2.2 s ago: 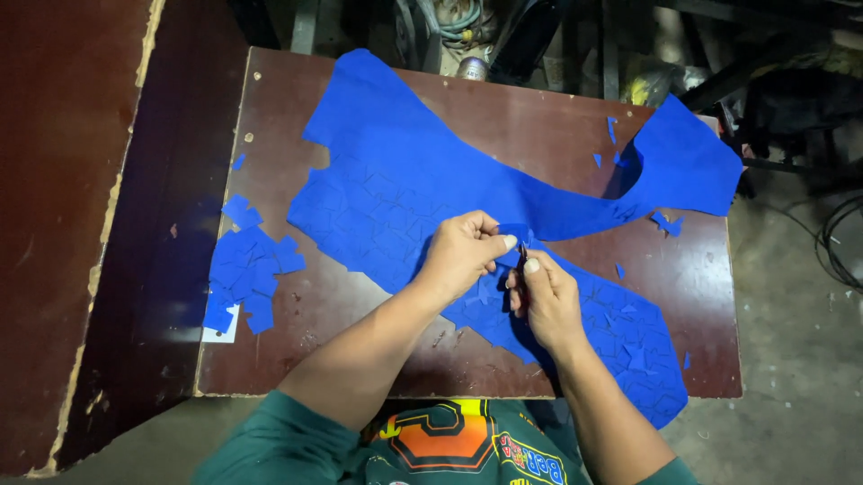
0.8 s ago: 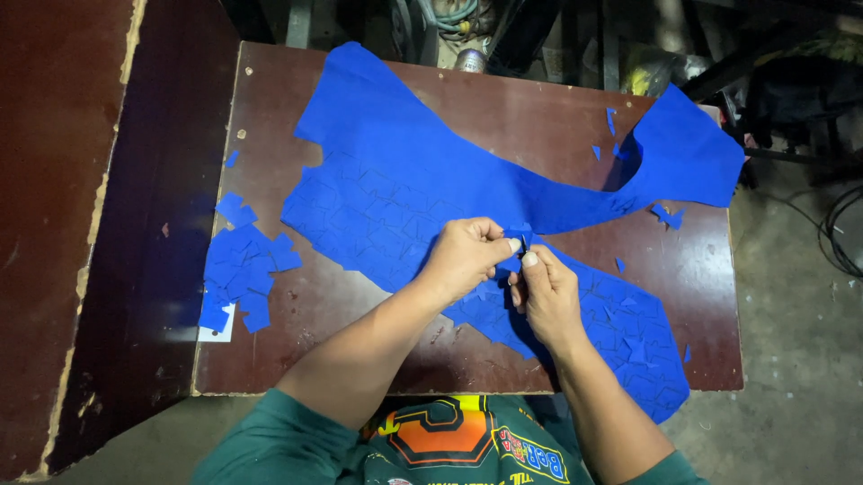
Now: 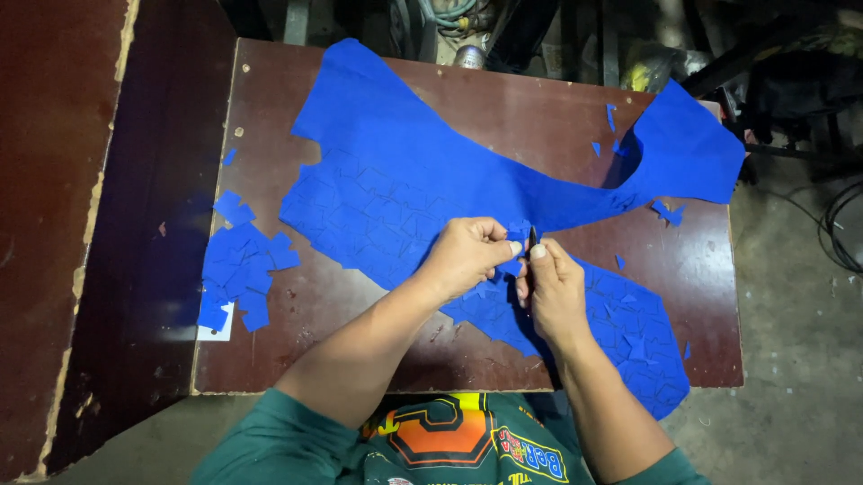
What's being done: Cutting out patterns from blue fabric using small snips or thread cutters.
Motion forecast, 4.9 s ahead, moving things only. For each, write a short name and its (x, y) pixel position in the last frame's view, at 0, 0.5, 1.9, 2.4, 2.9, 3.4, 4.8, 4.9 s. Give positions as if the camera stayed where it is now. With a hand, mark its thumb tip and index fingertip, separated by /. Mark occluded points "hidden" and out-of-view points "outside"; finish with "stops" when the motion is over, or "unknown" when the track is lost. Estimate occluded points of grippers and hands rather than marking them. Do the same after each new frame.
small black thread snips: (531, 252) (552, 253) (518, 257) stops
left hand: (510, 248)/(511, 248) (510, 274)/(516, 235) (501, 239)/(506, 233) (500, 238)/(506, 233) (501, 235)/(505, 232) (507, 241)/(511, 238) (499, 231)/(500, 221) (500, 234)/(502, 226)
right hand: (537, 246)/(519, 255) (522, 259)/(532, 244) (524, 254)/(505, 260) stops

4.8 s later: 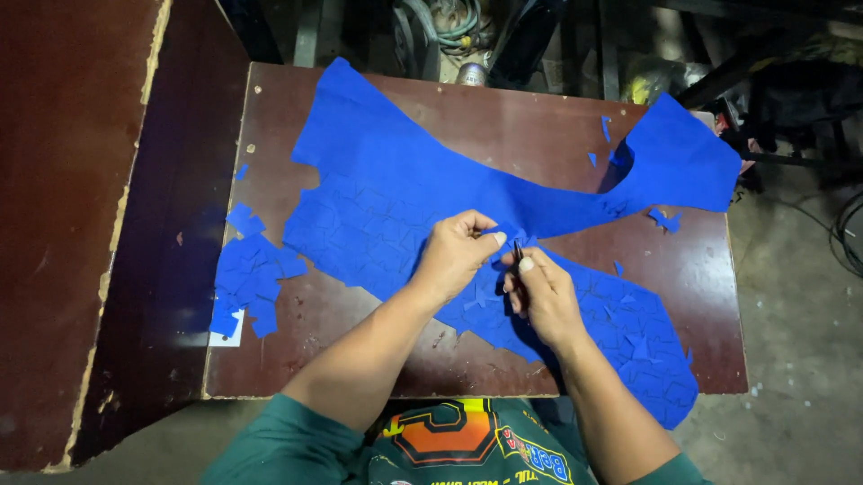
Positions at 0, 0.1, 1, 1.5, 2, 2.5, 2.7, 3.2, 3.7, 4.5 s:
small black thread snips: (518, 263) (516, 263) (516, 267) (516, 267) (517, 266) (517, 263) (517, 262) (524, 260) (534, 270) (532, 266)
small blue fabric cutout: hidden hidden (496, 241) (497, 243) (498, 241) (498, 243) (500, 242) (502, 247) (493, 239) (436, 208)
left hand: (499, 239)/(499, 229) (500, 241)/(502, 234) (501, 250)/(506, 248) (502, 253)/(508, 250) (504, 251)/(507, 248) (505, 253)/(508, 250) (507, 251)/(509, 249) (508, 257)/(507, 255) (493, 232)/(503, 233) (442, 214)/(446, 206)
right hand: (524, 260)/(504, 262) (522, 261)/(502, 265) (522, 264)/(504, 268) (522, 264)/(505, 271) (521, 261)/(504, 269) (522, 261)/(505, 269) (524, 260)/(507, 268) (530, 256)/(506, 269) (541, 260)/(518, 254) (511, 276)/(511, 256)

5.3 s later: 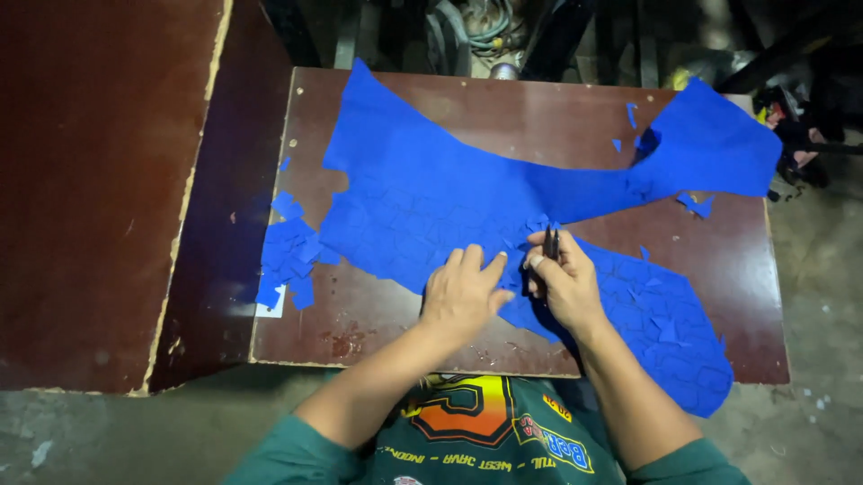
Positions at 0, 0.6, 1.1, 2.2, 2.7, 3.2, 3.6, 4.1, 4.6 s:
large blue fabric sheet: (502, 210) (502, 216) (512, 219) (498, 185) (519, 173) (481, 159) (473, 152) (472, 149) (475, 135)
small black thread snips: (550, 251) (592, 248) (592, 243) (613, 300) (622, 295) (677, 312) (692, 306) (727, 316) (586, 289)
left hand: (515, 291)/(503, 258) (477, 258)/(477, 266) (338, 262)/(324, 229) (397, 262)/(358, 222) (373, 242)/(342, 203) (520, 275)/(507, 230) (512, 264)/(501, 223) (516, 265)/(503, 221) (544, 305)/(510, 258)
right hand: (533, 257)/(530, 241) (579, 252)/(570, 237) (580, 245)/(570, 235) (621, 299)/(612, 271) (631, 294)/(622, 266) (671, 305)/(673, 277) (690, 296)/(695, 271) (712, 297)/(703, 277) (602, 287)/(592, 254)

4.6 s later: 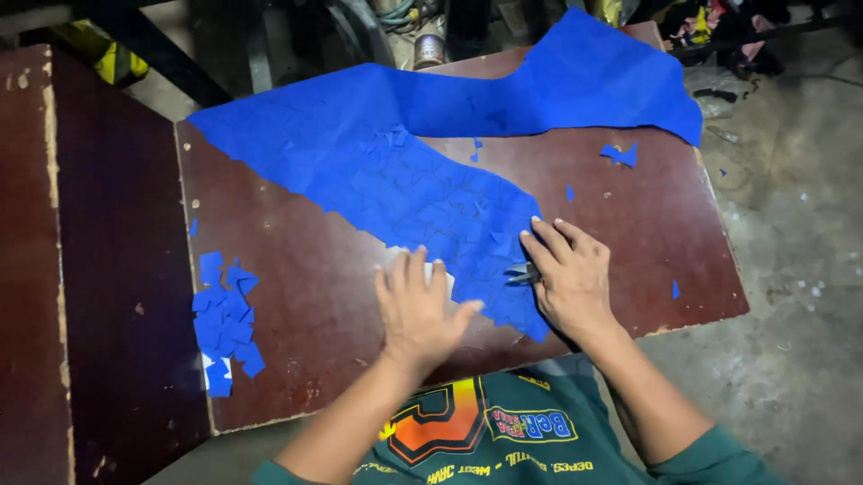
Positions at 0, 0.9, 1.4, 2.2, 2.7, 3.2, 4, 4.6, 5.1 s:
large blue fabric sheet: (380, 141) (394, 151) (393, 150) (396, 146) (401, 141) stops
small black thread snips: (525, 273) (548, 281) (611, 278) (583, 320) (571, 297) (570, 291) (572, 288) (572, 285) (573, 281)
left hand: (481, 305)/(441, 264) (502, 301)/(494, 317) (511, 286)/(499, 286) (533, 267)/(521, 269) (536, 249)/(534, 258) (534, 253)/(531, 258) (538, 259)/(538, 270) (541, 264)/(541, 277) (542, 264)/(542, 278)
right hand: (540, 267)/(522, 237) (546, 270)/(535, 244) (611, 280)/(587, 261) (586, 318)/(560, 316) (579, 289)/(549, 293) (578, 285)/(551, 293) (579, 283)/(554, 294) (577, 282)/(553, 291) (576, 273)/(549, 294)

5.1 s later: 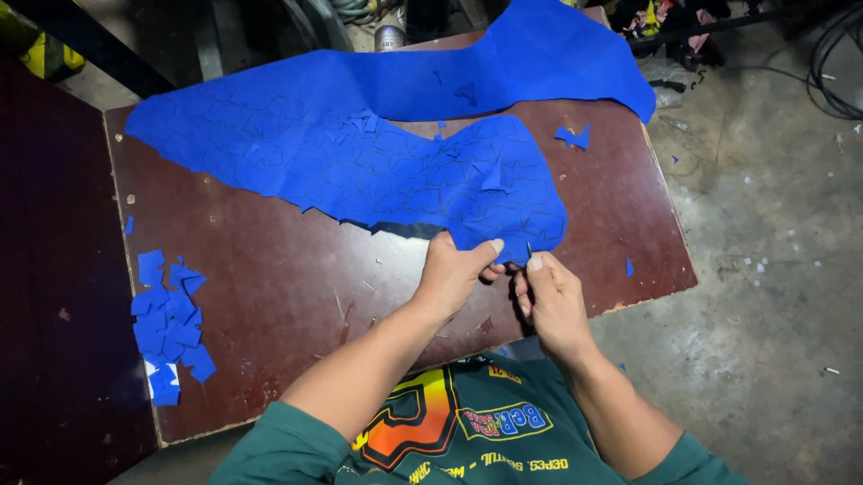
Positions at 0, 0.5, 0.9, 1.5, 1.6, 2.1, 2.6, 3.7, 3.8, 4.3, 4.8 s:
large blue fabric sheet: (352, 125) (354, 125) (353, 124) (353, 130) (352, 130) (345, 132) (345, 126) (349, 123) (347, 124) (344, 126) (335, 130)
small black thread snips: (530, 261) (531, 258) (529, 266) (498, 309) (482, 308) (454, 307) (444, 307) (437, 266) (435, 266) stops
left hand: (499, 246)/(500, 259) (502, 247)/(501, 259) (499, 250)/(500, 261) (442, 276)/(445, 273) (435, 276)/(439, 270) (410, 269)/(414, 273) (406, 283)/(404, 272) (408, 245)/(405, 254) (407, 246)/(404, 252) (406, 252)/(402, 259) (408, 258)/(402, 263)
right hand: (532, 254)/(508, 275) (532, 253)/(514, 284) (535, 262)/(516, 291) (497, 292)/(481, 313) (480, 297)/(469, 320) (450, 295)/(436, 315) (442, 295)/(431, 316) (437, 256)/(421, 269) stops

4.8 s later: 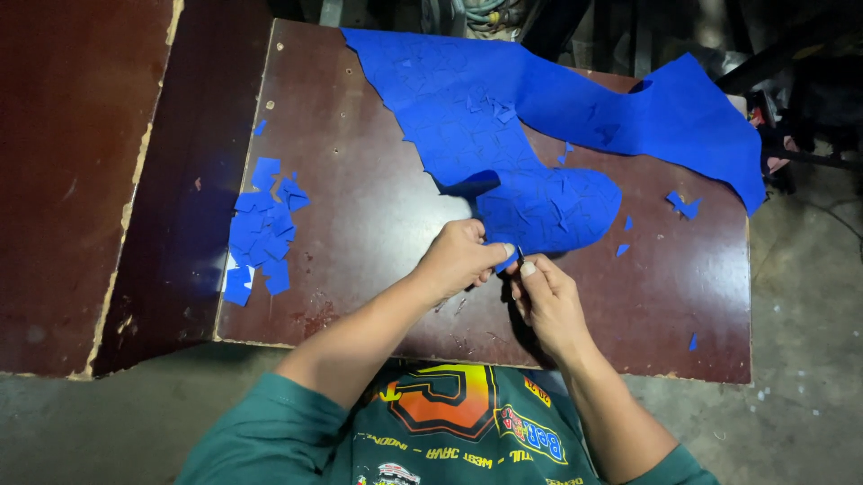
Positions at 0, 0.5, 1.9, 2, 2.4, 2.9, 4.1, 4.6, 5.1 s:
large blue fabric sheet: (496, 115) (497, 115) (500, 115) (501, 115) (501, 115) (503, 115) (586, 130) (608, 147) (608, 142)
small black thread snips: (520, 265) (532, 273) (536, 260) (536, 260) (534, 261) (534, 260) (529, 198) (529, 253) (502, 263)
left hand: (511, 254)/(500, 257) (523, 252)/(512, 269) (526, 245)/(512, 262) (525, 246)/(513, 263) (526, 257)/(514, 271) (527, 259)/(514, 270) (496, 265)/(494, 271) (475, 257)/(481, 256) (472, 251)/(476, 257)
right hand: (527, 266)/(508, 273) (537, 271)/(516, 278) (540, 260)/(523, 270) (538, 262)/(522, 272) (538, 262)/(520, 272) (538, 262)/(520, 273) (529, 205)/(539, 199) (535, 252)/(517, 256) (506, 263)/(494, 279)

